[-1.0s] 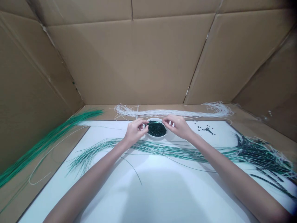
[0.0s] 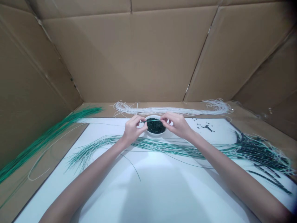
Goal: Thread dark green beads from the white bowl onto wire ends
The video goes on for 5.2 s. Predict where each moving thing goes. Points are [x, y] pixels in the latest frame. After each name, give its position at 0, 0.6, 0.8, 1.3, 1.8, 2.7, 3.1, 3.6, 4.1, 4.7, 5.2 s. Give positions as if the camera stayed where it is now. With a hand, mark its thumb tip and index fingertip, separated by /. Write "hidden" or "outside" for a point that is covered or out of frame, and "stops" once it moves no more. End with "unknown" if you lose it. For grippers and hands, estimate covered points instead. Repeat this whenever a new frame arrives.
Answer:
left hand: [145, 123]/[146, 123] [147, 126]/[149, 122] [152, 129]/[153, 125] [150, 126]/[152, 126] [149, 124]/[150, 125] [150, 125]/[151, 125] [150, 124]/[151, 125] [151, 124]/[151, 125] [147, 127]/[148, 127] [148, 128]/[150, 127] [149, 129]/[151, 127]
right hand: [163, 121]/[161, 122] [162, 122]/[160, 123] [160, 124]/[158, 126] [161, 123]/[159, 125] [160, 121]/[159, 123] [159, 122]/[157, 122] [161, 118]/[161, 120] [155, 125]/[153, 125] [154, 127]/[152, 128] [154, 127]/[151, 125] [154, 126]/[153, 127]

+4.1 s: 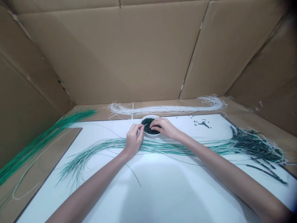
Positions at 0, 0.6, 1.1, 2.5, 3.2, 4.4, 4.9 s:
single thin green wire: [144, 125] [146, 128] [148, 127] [147, 127] [145, 127] [116, 140] [116, 126]
left hand: [144, 128]/[145, 128] [145, 130]/[147, 129] [146, 130]/[148, 128] [145, 130]/[148, 128] [144, 129]/[146, 128] [126, 128]/[131, 126] unknown

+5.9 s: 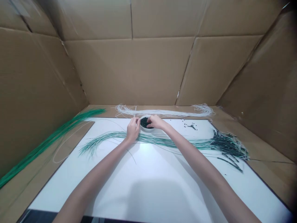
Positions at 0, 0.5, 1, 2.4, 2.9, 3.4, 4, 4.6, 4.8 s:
single thin green wire: [139, 119] [139, 115] [139, 122] [138, 123] [140, 122] [141, 123] [142, 123] [141, 125] [144, 124]
left hand: [140, 120]/[141, 121] [138, 115]/[139, 117] [138, 122]/[139, 124] [138, 124]/[140, 124] [141, 124]/[142, 124] [143, 126]/[144, 125] [142, 124]/[143, 124] [141, 125]/[142, 127] [144, 125]/[145, 126]
right hand: [148, 127]/[147, 125] [147, 126]/[144, 122] [151, 124]/[148, 124] [149, 128]/[147, 127] [153, 124]/[151, 124] [152, 124]/[151, 124] [151, 125]/[150, 125] [151, 130]/[150, 131] [152, 129]/[150, 130]

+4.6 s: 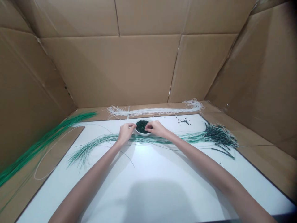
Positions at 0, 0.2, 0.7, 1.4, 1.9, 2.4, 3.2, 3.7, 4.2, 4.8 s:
single thin green wire: [136, 125] [139, 123] [142, 127] [143, 127] stops
left hand: [136, 125]/[137, 127] [139, 124]/[140, 125] [141, 128]/[142, 128] [142, 129]/[142, 127] [142, 129]/[143, 128] [143, 130]/[143, 129] stops
right hand: [146, 130]/[145, 131] [147, 128]/[146, 129] [146, 128]/[145, 127] [146, 128]/[146, 127] [147, 128]/[146, 125] [146, 128]/[146, 126] [147, 128]/[146, 127] [147, 128]/[146, 124] [147, 128]/[146, 126] [147, 129]/[147, 130]

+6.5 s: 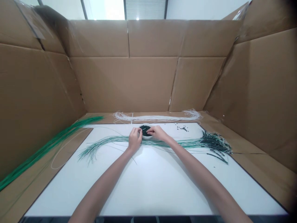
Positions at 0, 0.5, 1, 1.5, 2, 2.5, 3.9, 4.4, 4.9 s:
right hand: [148, 133]/[146, 133] [148, 131]/[147, 129] [148, 131]/[147, 129] [148, 132]/[147, 131] [148, 131]/[147, 130] [149, 131]/[146, 132] [150, 129]/[148, 127] stops

